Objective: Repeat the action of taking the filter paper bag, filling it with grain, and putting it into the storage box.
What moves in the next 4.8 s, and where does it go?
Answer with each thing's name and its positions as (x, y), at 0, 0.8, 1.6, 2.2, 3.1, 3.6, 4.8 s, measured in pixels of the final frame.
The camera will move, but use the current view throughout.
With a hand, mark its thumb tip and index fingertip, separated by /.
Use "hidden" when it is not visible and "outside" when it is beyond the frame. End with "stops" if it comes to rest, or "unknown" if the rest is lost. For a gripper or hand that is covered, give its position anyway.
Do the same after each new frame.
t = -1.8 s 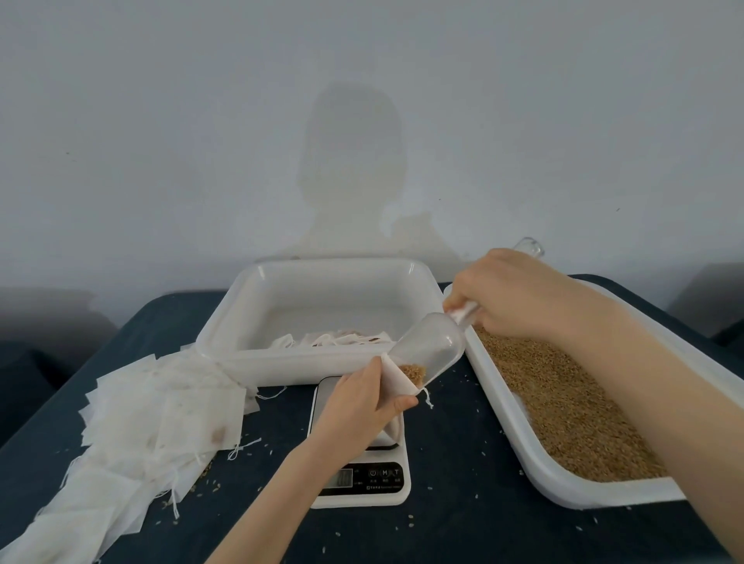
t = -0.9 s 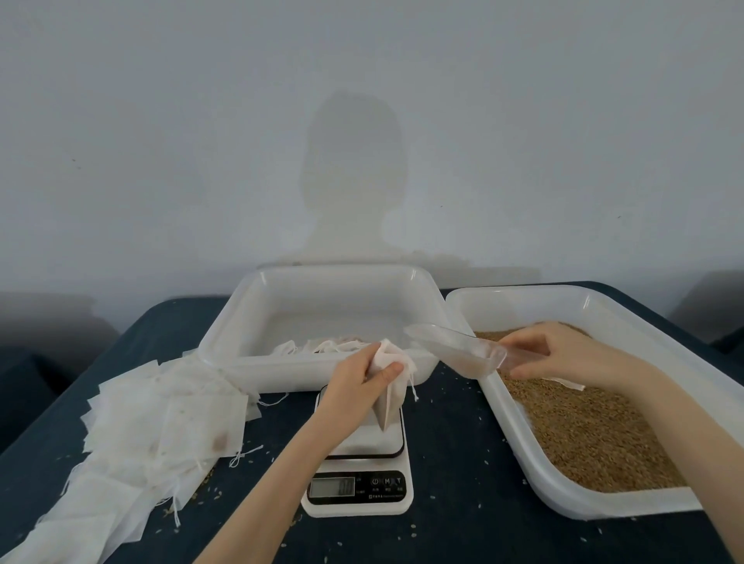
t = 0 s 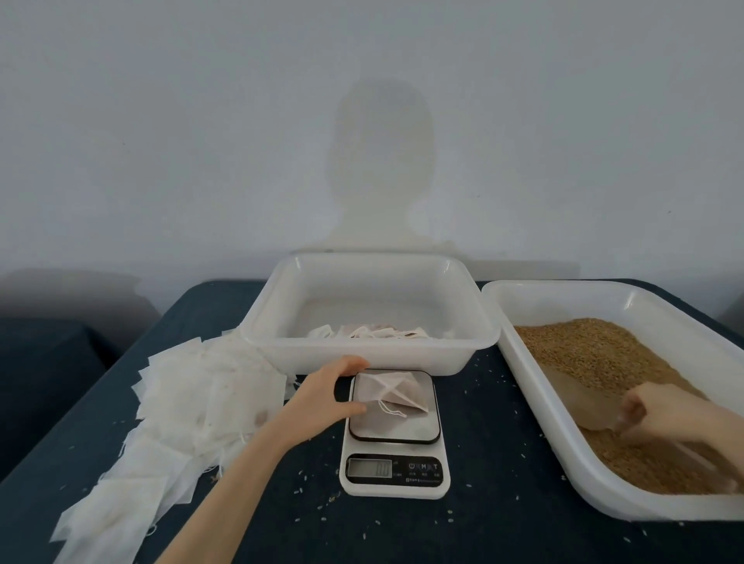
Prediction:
white filter paper bag: (398, 393) (398, 393) (398, 393) (374, 391) (380, 332) (384, 322) (384, 322)
white filter paper bag: (246, 402) (246, 402) (246, 402) (246, 402) (246, 402) (246, 402) (233, 392)
left hand: (366, 407)/(370, 365) (304, 391)/(318, 384) (313, 416)/(324, 415) (313, 417)/(323, 417) (304, 412)/(311, 395) (261, 407)/(232, 377) (220, 397)/(213, 397)
right hand: (619, 439)/(621, 423) (436, 378)/(432, 385) (432, 399)/(428, 393) (374, 386)/(370, 380) (388, 325)/(374, 331) (335, 342)/(323, 346) (333, 425)/(319, 426)

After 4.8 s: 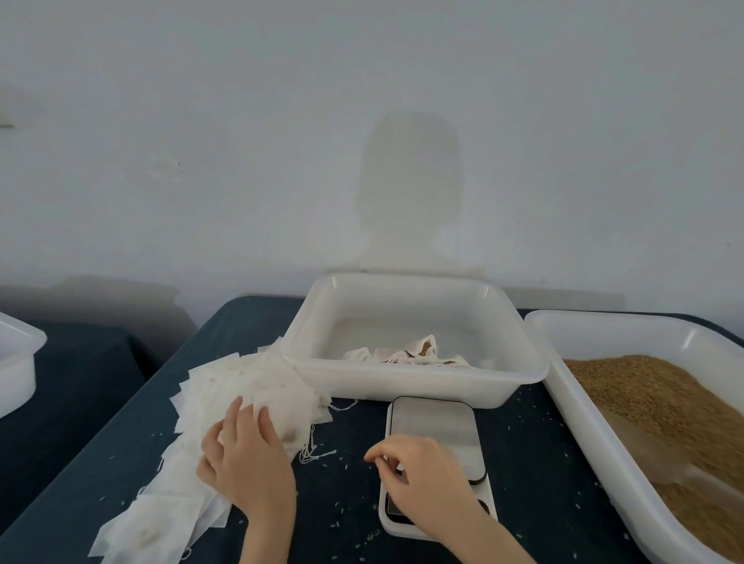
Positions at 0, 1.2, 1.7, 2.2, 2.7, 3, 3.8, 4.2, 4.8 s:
white filter paper bag: (273, 413) (354, 401) (382, 412) (425, 423) (435, 429) (426, 433) (442, 438) (450, 420) (467, 404)
left hand: (258, 416)/(252, 416) (326, 392)/(341, 393) (355, 407)/(357, 405) (419, 398)/(436, 377) (429, 390)/(425, 393) (427, 387)/(428, 391) (424, 389)/(441, 400) (462, 467)/(448, 366) (467, 424)/(466, 396)
right hand: (375, 456)/(358, 456) (377, 408)/(361, 418) (407, 401)/(400, 413) (428, 385)/(426, 405) (436, 389)/(431, 407) (453, 392)/(439, 388) (433, 436)/(458, 438) (437, 425)/(438, 411) (491, 408)/(481, 390)

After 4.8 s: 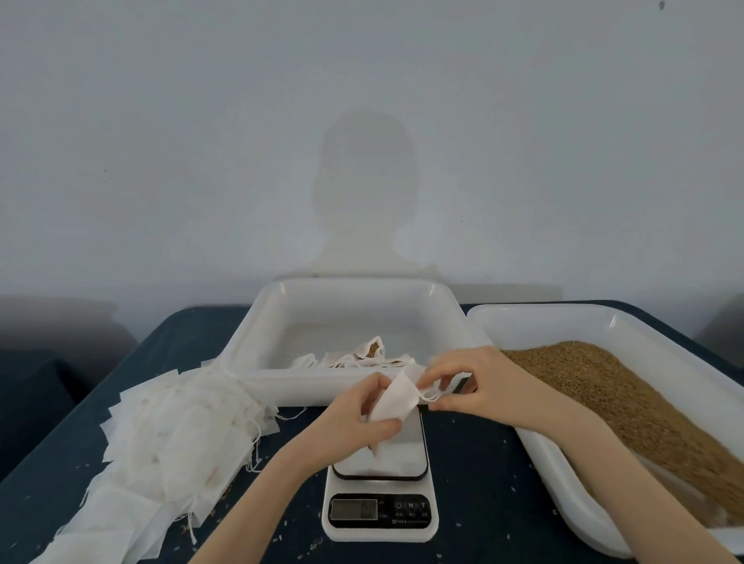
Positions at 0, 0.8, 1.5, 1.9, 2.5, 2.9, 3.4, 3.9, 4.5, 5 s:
clear plastic scoop: (645, 471) (606, 438) (630, 462) (635, 446) (586, 398) (557, 409) (537, 400) (535, 357) (538, 357) (660, 413)
white filter paper bag: (394, 405) (457, 399) (460, 409) (451, 408) (461, 417) (456, 420) (448, 414) (455, 399) (463, 396) (470, 413)
left hand: (403, 423)/(404, 395) (461, 425)/(458, 404) (464, 434)/(461, 417) (454, 433)/(450, 413) (462, 444)/(460, 418) (463, 445)/(458, 413) (470, 433)/(461, 385) (476, 410)/(448, 366) (477, 409)/(462, 360) (483, 419)/(479, 372)
right hand: (423, 406)/(413, 389) (612, 468)/(591, 412) (663, 459)/(647, 469) (669, 470)/(629, 452) (610, 423)/(582, 405) (577, 427)/(560, 422) (559, 415)/(541, 412) (547, 343)/(552, 343) (564, 343)/(546, 341) (702, 419)/(718, 431)

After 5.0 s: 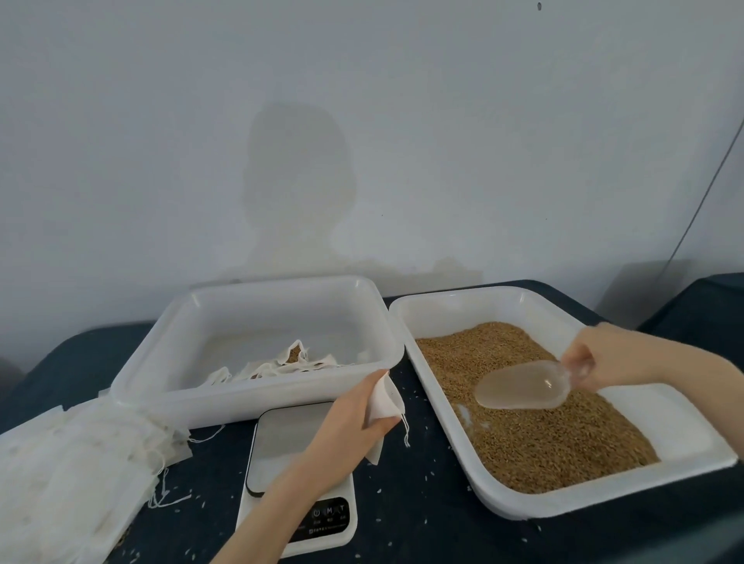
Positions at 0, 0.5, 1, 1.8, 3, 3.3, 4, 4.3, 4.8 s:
clear plastic scoop: (546, 383) (547, 433) (508, 385) (419, 373) (402, 357) (368, 326) (401, 327) (469, 342) (497, 404)
white filter paper bag: (384, 407) (384, 408) (379, 409) (343, 402) (359, 414) (360, 403) (353, 408) (331, 406) (307, 425)
left hand: (396, 411)/(390, 365) (398, 413)/(392, 368) (393, 413)/(386, 367) (356, 408)/(352, 369) (374, 419)/(359, 362) (373, 397)/(353, 355) (366, 395)/(366, 355) (346, 385)/(347, 385) (283, 431)/(301, 438)
right hand: (582, 383)/(592, 392) (587, 439)/(558, 444) (538, 404)/(512, 393) (450, 385)/(418, 374) (425, 337)/(428, 343) (381, 288)/(366, 312) (424, 297)/(405, 307) (493, 355)/(482, 357) (511, 420)/(524, 423)

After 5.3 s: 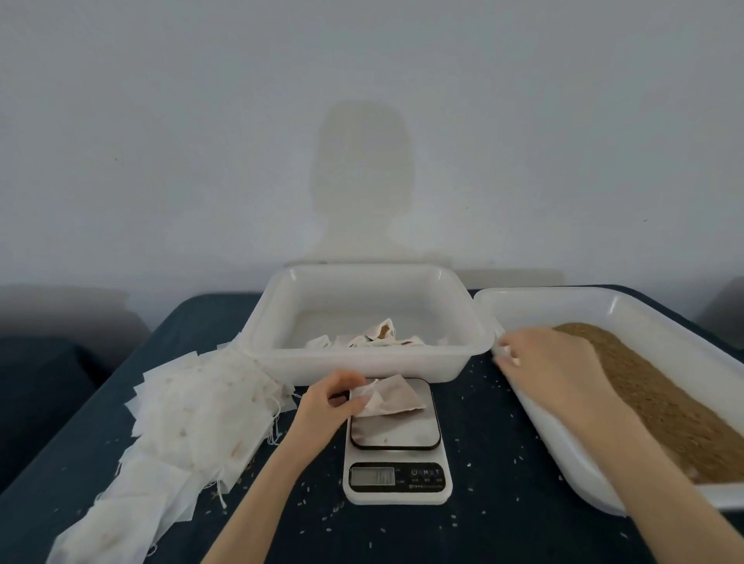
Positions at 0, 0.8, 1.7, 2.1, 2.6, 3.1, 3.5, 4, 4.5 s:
white filter paper bag: (388, 398) (387, 404) (392, 402) (391, 402) (381, 376) (402, 302) (397, 330) (394, 326) (391, 323)
left hand: (368, 396)/(368, 381) (329, 392)/(341, 386) (307, 397)/(322, 400) (308, 399)/(322, 402) (310, 399)/(324, 402) (313, 398)/(325, 402) (312, 399)/(325, 402) (316, 402)/(327, 400) (206, 424)/(224, 418)
right hand: (502, 350)/(513, 365) (389, 404)/(390, 393) (455, 392)/(446, 395) (408, 409)/(398, 382) (392, 348)/(386, 350) (414, 291)/(405, 292) (413, 327)/(399, 330) (373, 313)/(362, 314) (308, 409)/(296, 412)

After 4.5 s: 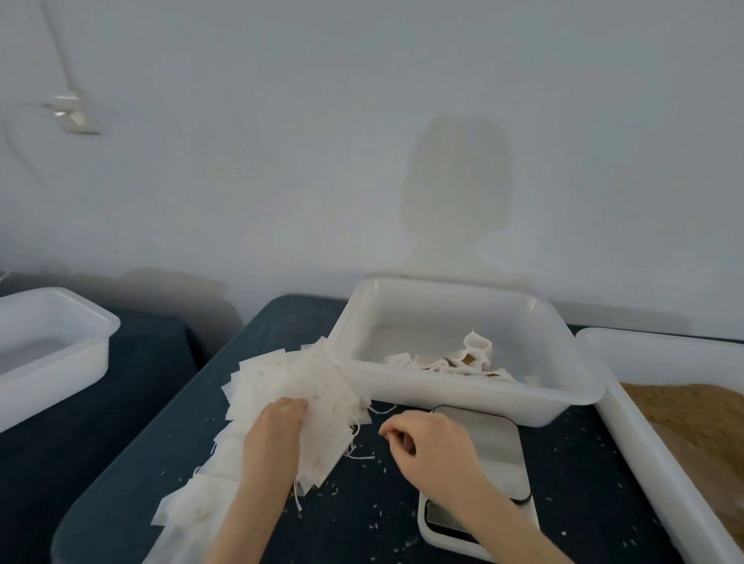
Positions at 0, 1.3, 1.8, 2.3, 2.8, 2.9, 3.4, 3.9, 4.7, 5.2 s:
clear plastic scoop: (715, 494) (715, 494) (715, 494) (715, 494) (715, 494) (715, 494) (715, 494) (739, 496) outside outside
white filter paper bag: (309, 428) (441, 417) (466, 426) (473, 432) (481, 430) (485, 432) (508, 426) (585, 421) (594, 443) (582, 441)
left hand: (289, 422)/(305, 419) (456, 471)/(437, 374) (471, 450)/(474, 379) (461, 454)/(471, 392) (479, 442)/(478, 398) (485, 448)/(482, 402) (505, 448)/(508, 439) (571, 440)/(572, 435) (575, 458)/(585, 462) (564, 457)/(562, 454)
right hand: (389, 430)/(375, 429) (452, 419)/(445, 426) (475, 420)/(451, 410) (479, 434)/(483, 444) (486, 429)/(484, 444) (488, 433)/(478, 431) (556, 407)/(543, 405) (737, 518)/(736, 492) outside outside

